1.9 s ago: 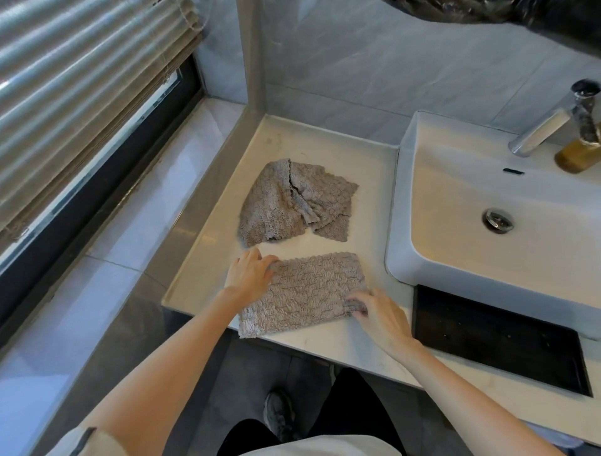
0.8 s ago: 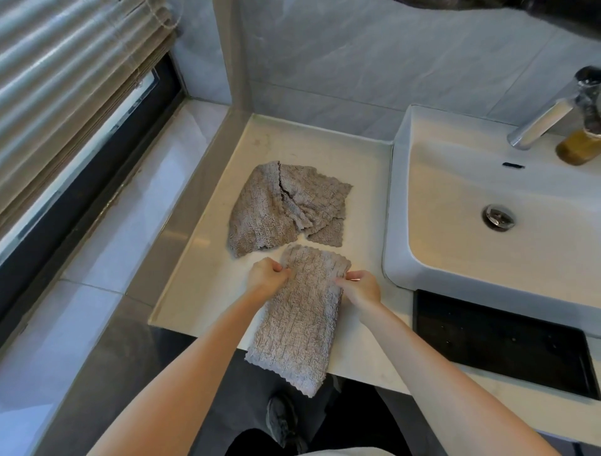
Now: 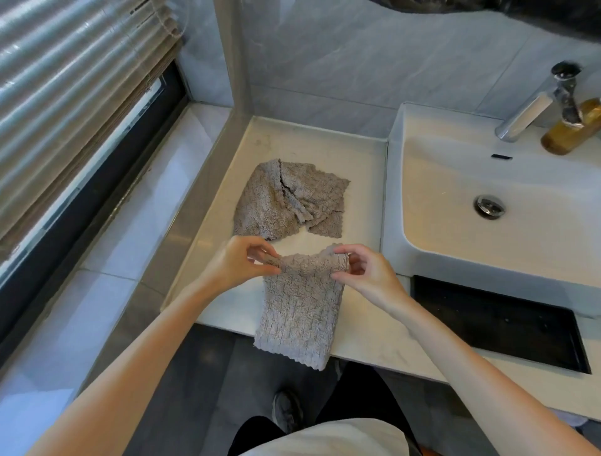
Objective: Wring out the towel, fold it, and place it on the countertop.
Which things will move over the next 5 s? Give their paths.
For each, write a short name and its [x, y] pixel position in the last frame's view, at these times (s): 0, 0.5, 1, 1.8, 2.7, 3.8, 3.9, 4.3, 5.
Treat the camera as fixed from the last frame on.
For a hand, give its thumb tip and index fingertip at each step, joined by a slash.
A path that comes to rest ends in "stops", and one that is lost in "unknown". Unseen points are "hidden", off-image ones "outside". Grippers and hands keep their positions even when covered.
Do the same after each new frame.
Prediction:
gray textured towel: [300, 307] [310, 219] [318, 304] [318, 294] [316, 291] [311, 282] [304, 277] [213, 272] [174, 282]
left hand: [280, 271]/[277, 259] [261, 229]/[264, 223] [283, 334]/[288, 323] [293, 308]/[294, 297] [286, 303]/[285, 303] [287, 276]/[273, 276] [281, 275]/[269, 277] [201, 283]/[189, 290] [170, 304]/[166, 312]
right hand: [331, 277]/[330, 254] [348, 227]/[347, 213] [348, 344]/[345, 338] [349, 316]/[339, 302] [348, 297]/[342, 293] [331, 278]/[341, 276] [325, 270]/[337, 266] [240, 252]/[245, 243] [196, 251]/[198, 250]

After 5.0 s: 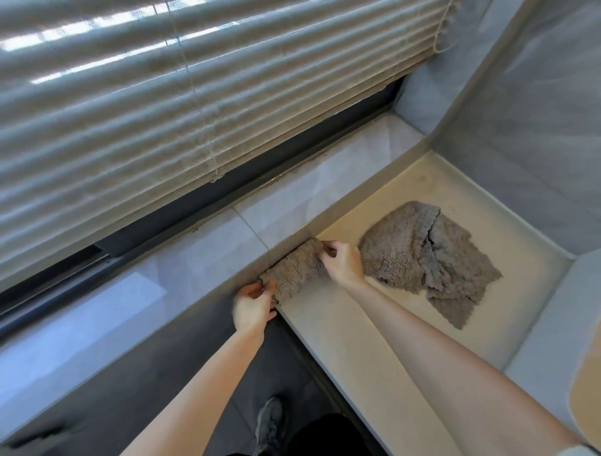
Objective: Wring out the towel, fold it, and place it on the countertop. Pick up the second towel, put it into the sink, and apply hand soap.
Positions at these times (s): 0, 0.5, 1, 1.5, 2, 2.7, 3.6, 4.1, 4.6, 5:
gray textured towel: [294, 270] [305, 262] [296, 267] [330, 264] hidden hidden hidden hidden hidden hidden
gray textured towel: [396, 245] [394, 240] [396, 242] [520, 257] outside outside outside outside outside outside
left hand: [272, 280]/[263, 282] [318, 288]/[323, 268] [341, 273]/[341, 250] [534, 226]/[522, 203] outside outside outside outside outside outside
right hand: [318, 249]/[317, 247] [384, 274]/[383, 255] [405, 265]/[402, 265] outside outside outside outside outside outside outside

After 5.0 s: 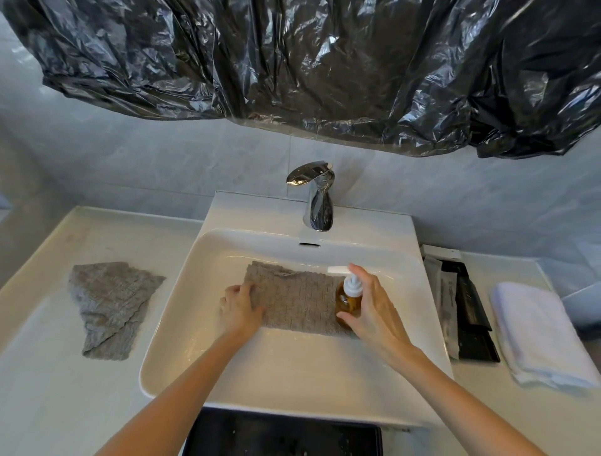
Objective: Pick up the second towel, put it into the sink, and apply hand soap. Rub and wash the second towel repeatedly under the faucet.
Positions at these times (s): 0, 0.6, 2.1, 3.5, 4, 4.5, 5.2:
gray textured towel: [302, 299] [308, 301] [307, 305] [308, 303] [308, 303] [303, 301] [309, 277]
amber soap pump bottle: [351, 296] [354, 304] [355, 305] [365, 204] stops
left hand: [262, 305]/[251, 284] [271, 282]/[264, 280] [273, 286]/[268, 263] [298, 160]/[306, 179] [276, 237]/[282, 259] [289, 296]/[260, 300] [300, 263]/[303, 269]
right hand: [335, 315]/[346, 269] [351, 255]/[348, 269] [351, 277]/[359, 279] [383, 175]/[398, 163] [348, 271]/[348, 278] [330, 296]/[344, 305] [319, 261]/[313, 278]

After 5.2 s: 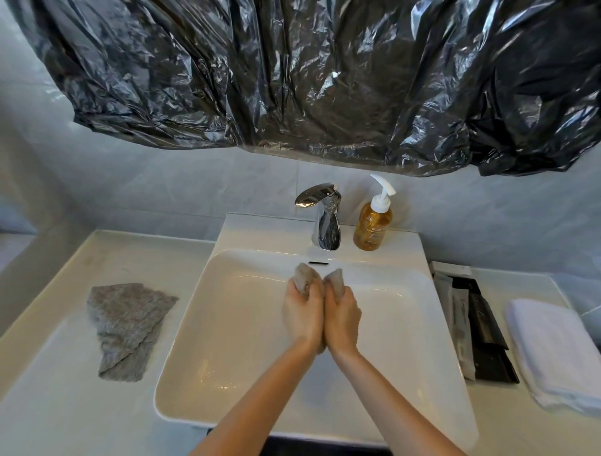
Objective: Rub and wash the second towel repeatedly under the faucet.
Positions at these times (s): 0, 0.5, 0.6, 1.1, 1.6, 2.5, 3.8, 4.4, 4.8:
gray textured towel: [319, 296] [326, 299] [311, 298] [308, 298] [289, 306] [289, 321] [289, 323] [286, 320] [293, 305]
left hand: [310, 282]/[312, 288] [314, 289]/[321, 298] [303, 282]/[307, 289] [304, 281]/[304, 292] [287, 252]/[294, 269] [280, 257]/[299, 274] [288, 263]/[292, 282] [285, 260]/[295, 277] [295, 260]/[303, 276]
right hand: [328, 280]/[322, 297] [331, 268]/[324, 285] [317, 278]/[309, 294] [317, 269]/[310, 279] [294, 267]/[287, 273] [289, 279]/[282, 287] [287, 279]/[286, 281] [286, 280]/[283, 283] [296, 260]/[291, 267]

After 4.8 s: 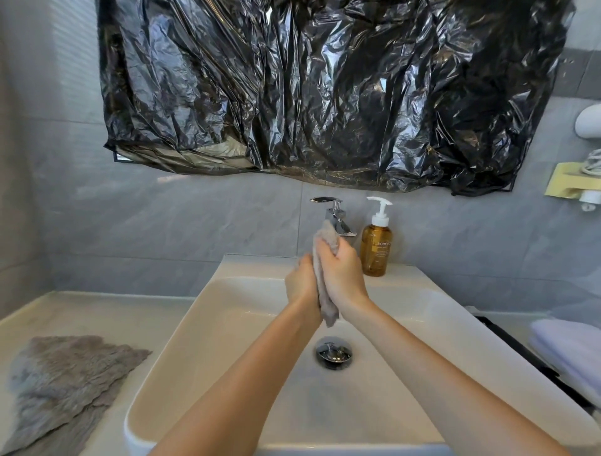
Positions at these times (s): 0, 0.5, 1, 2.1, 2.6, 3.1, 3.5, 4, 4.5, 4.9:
gray textured towel: [325, 275] [329, 276] [333, 270] [329, 280] [339, 262] [329, 284] [340, 283] [331, 315] [354, 315] [343, 334]
left hand: [313, 254]/[325, 267] [312, 246]/[326, 260] [321, 250]/[334, 262] [316, 246]/[325, 259] [325, 248]/[339, 271] [323, 248]/[331, 263] [306, 222]/[326, 240] [351, 240]/[352, 248] [327, 243]/[328, 267] [327, 242]/[342, 269]
right hand: [321, 235]/[314, 249] [324, 239]/[323, 250] [328, 232]/[327, 244] [328, 254]/[329, 265] [340, 220]/[338, 231] [323, 248]/[328, 255] [342, 255]/[340, 261] [345, 275]/[336, 261] [358, 250]/[361, 275] [343, 244]/[334, 262]

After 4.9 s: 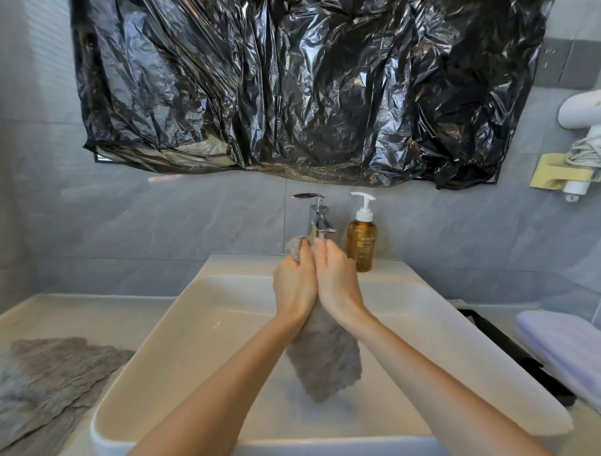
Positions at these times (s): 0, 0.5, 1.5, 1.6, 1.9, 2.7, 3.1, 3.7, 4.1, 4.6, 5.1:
gray textured towel: [322, 329] [325, 340] [348, 285] [342, 291] [322, 326] [331, 331] [319, 346] [325, 345] [324, 340] [322, 338] [329, 317]
left hand: [306, 238]/[321, 264] [301, 235]/[325, 273] [297, 233]/[292, 258] [289, 229]/[291, 255] [303, 249]/[320, 274] [309, 266]/[320, 281] [303, 255]/[315, 270] [309, 247]/[330, 264] [314, 262]/[327, 274] [312, 260]/[325, 272] [318, 252]/[335, 263]
right hand: [322, 239]/[313, 258] [320, 247]/[312, 270] [370, 226]/[365, 258] [359, 229]/[358, 261] [328, 242]/[320, 270] [328, 245]/[320, 268] [317, 255]/[312, 278] [323, 256]/[316, 277] [317, 247]/[311, 273] [326, 249]/[321, 271] [340, 237]/[327, 255]

